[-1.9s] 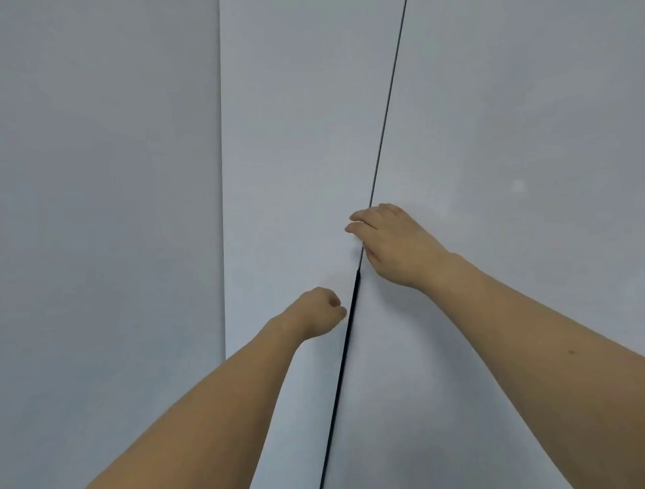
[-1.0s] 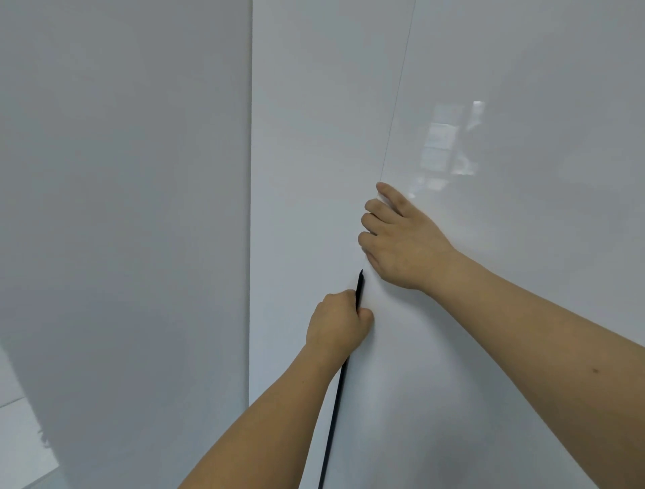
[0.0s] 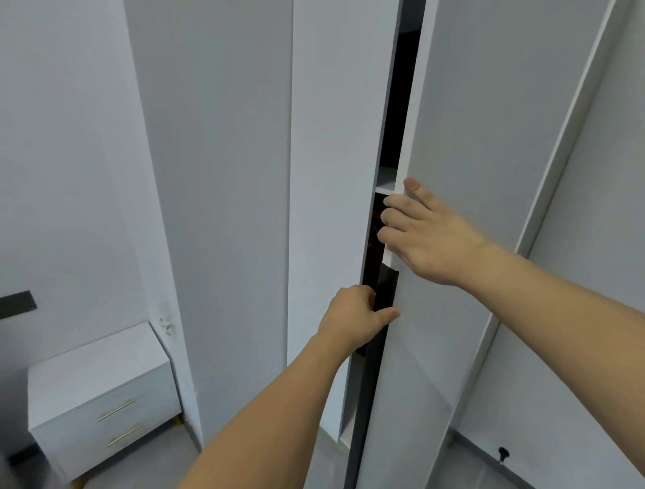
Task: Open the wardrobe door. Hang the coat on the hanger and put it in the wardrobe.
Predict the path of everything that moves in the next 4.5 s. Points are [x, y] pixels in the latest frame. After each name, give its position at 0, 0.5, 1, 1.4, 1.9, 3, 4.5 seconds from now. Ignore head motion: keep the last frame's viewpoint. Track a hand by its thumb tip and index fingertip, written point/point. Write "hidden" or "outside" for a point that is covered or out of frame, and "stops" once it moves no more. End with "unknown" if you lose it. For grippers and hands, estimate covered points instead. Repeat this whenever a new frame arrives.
white wardrobe door with black handle: [466, 207] [511, 230] [517, 259] hidden hidden hidden hidden
plain white wardrobe door: [331, 222] [331, 222] [331, 222] [331, 222] [341, 185] [271, 200] [165, 272]
left hand: [396, 308]/[372, 314] [459, 344]/[430, 343] [277, 227]/[277, 203] [328, 230]/[341, 210] [358, 234]/[374, 222] [257, 212]/[260, 212] outside
right hand: [398, 232]/[400, 233] [462, 262]/[448, 248] [345, 195]/[347, 179] [379, 172]/[385, 174] [374, 151]/[378, 155] [248, 152]/[258, 145] [5, 275]/outside

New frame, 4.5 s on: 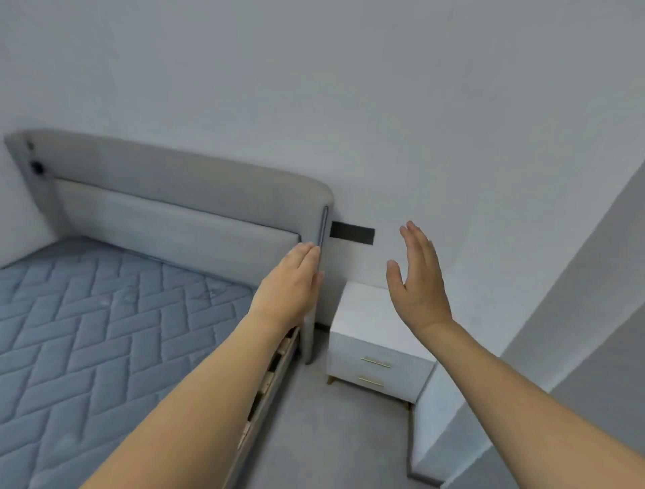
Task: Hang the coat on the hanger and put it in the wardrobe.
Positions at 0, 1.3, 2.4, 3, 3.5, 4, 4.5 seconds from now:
tan and black coat: hidden hidden outside outside hidden hidden [401, 462]
right hand: [394, 260]/[401, 228] outside outside outside outside unknown

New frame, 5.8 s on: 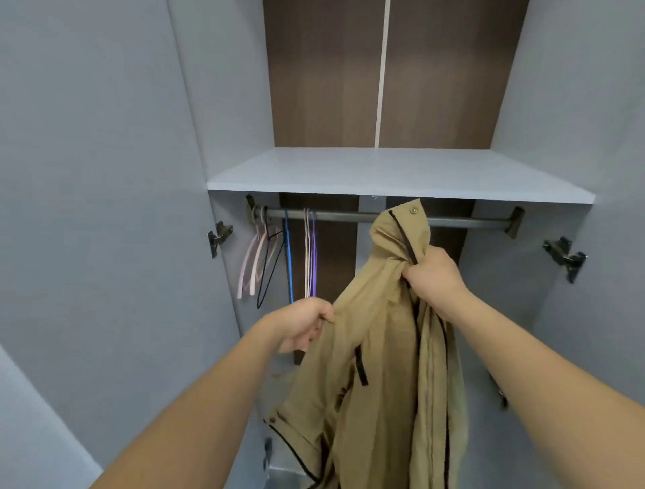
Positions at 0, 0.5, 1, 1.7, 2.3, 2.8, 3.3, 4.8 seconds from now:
tan and black coat: [378, 368] [380, 312] [383, 306] [394, 332] [407, 317] [422, 333] [414, 346] [388, 315]
purple hanger: [314, 262] [314, 262] [320, 248] [366, 280] [392, 274] [407, 266] [412, 263] [415, 250]
left hand: [334, 321]/[343, 327] [319, 277]/[317, 275] [315, 261]/[310, 259] [344, 279]/[337, 295] [378, 277]/[377, 292] [391, 336]/[384, 319] [347, 332]/[356, 339] [381, 187]/[381, 203]
right hand: [407, 266]/[401, 266] [395, 254]/[399, 263] [401, 265]/[396, 264] [398, 256]/[400, 250] [408, 248]/[410, 243] [421, 245]/[411, 237] [425, 250]/[415, 245] [416, 232]/[408, 227]

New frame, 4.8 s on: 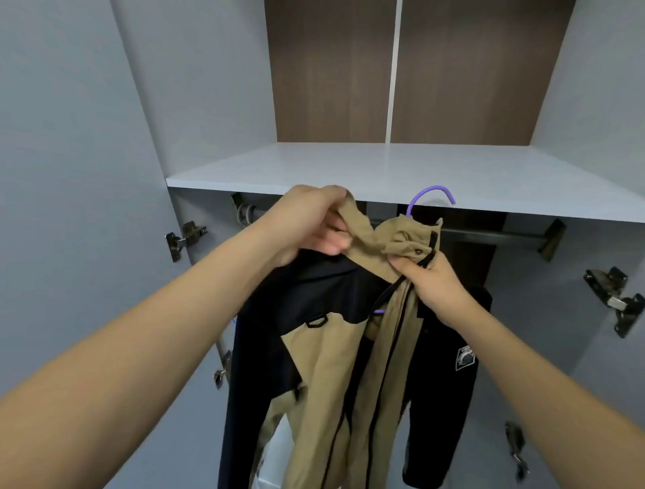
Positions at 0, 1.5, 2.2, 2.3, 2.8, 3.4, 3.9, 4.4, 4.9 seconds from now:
tan and black coat: [343, 358] [306, 344] [298, 327] [300, 338] [289, 334] [293, 358] [300, 365] [308, 377] [308, 367]
purple hanger: [393, 272] [312, 243] [310, 254] [310, 254] hidden hidden hidden hidden hidden
left hand: [342, 191]/[345, 211] [292, 272]/[291, 280] [283, 304]/[282, 276] [294, 319]/[293, 289] [323, 396]/[319, 368] [335, 426]/[326, 402] [349, 424]/[351, 426] [352, 430]/[351, 428] [325, 427]/[325, 409]
right hand: [389, 251]/[393, 241] [329, 254]/[339, 265] [321, 282]/[326, 280] [321, 293]/[326, 289] [320, 355]/[317, 353] [349, 385]/[348, 381] [356, 401]/[355, 401] [355, 456]/[349, 458] [367, 438]/[364, 441]

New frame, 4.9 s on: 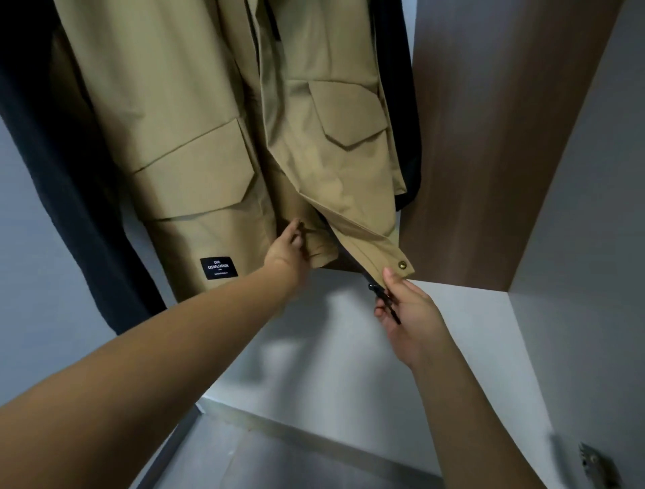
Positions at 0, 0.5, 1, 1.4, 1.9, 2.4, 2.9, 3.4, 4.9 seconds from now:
tan and black coat: [242, 131] [238, 138] [220, 142] [212, 154] [209, 159] [208, 163] [208, 167] [212, 162] [220, 156]
left hand: [298, 284]/[300, 262] [296, 300]/[308, 300] [308, 279]/[308, 290] [307, 263]/[302, 275] [310, 266]/[305, 278] [308, 261]/[303, 275] [308, 261]/[303, 274] [317, 263]/[314, 275] [325, 256]/[323, 271]
right hand: [380, 271]/[375, 280] [369, 273]/[366, 273] [341, 294]/[334, 288] [329, 289]/[321, 279] [328, 287]/[320, 280] [328, 288]/[321, 281] [327, 288]/[325, 286] [329, 278]/[323, 272] [340, 264]/[337, 262]

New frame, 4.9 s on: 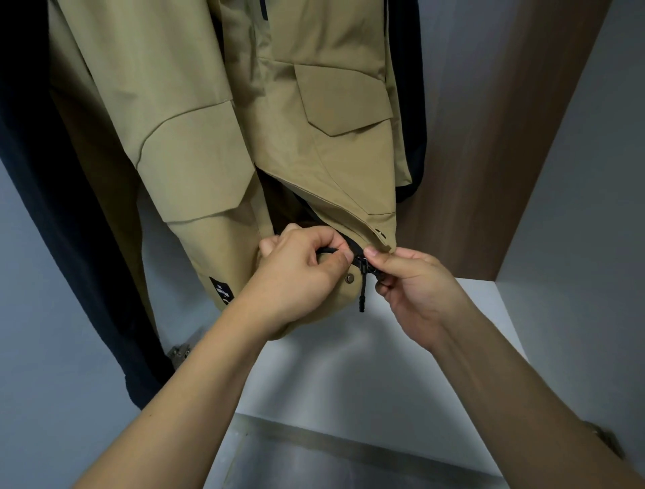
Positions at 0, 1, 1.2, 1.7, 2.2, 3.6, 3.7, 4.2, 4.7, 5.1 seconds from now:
tan and black coat: [232, 136] [247, 119] [247, 118] [242, 126] [232, 133] [227, 148] [228, 148] [232, 147] [231, 145] [226, 141]
left hand: [346, 246]/[346, 262] [369, 276]/[339, 300] [363, 260]/[331, 276] [335, 232]/[333, 245] [337, 256]/[335, 269] [335, 242]/[344, 259] [337, 242]/[342, 260] [352, 251]/[350, 269] [337, 253]/[348, 269] [349, 245]/[357, 261]
right hand: [360, 254]/[357, 252] [375, 225]/[377, 234] [369, 230]/[370, 237] [365, 243]/[358, 249] [360, 263]/[356, 268] [370, 271]/[359, 271] [369, 268]/[359, 270] [363, 265]/[353, 264] [364, 267]/[359, 268] [371, 262]/[362, 264]

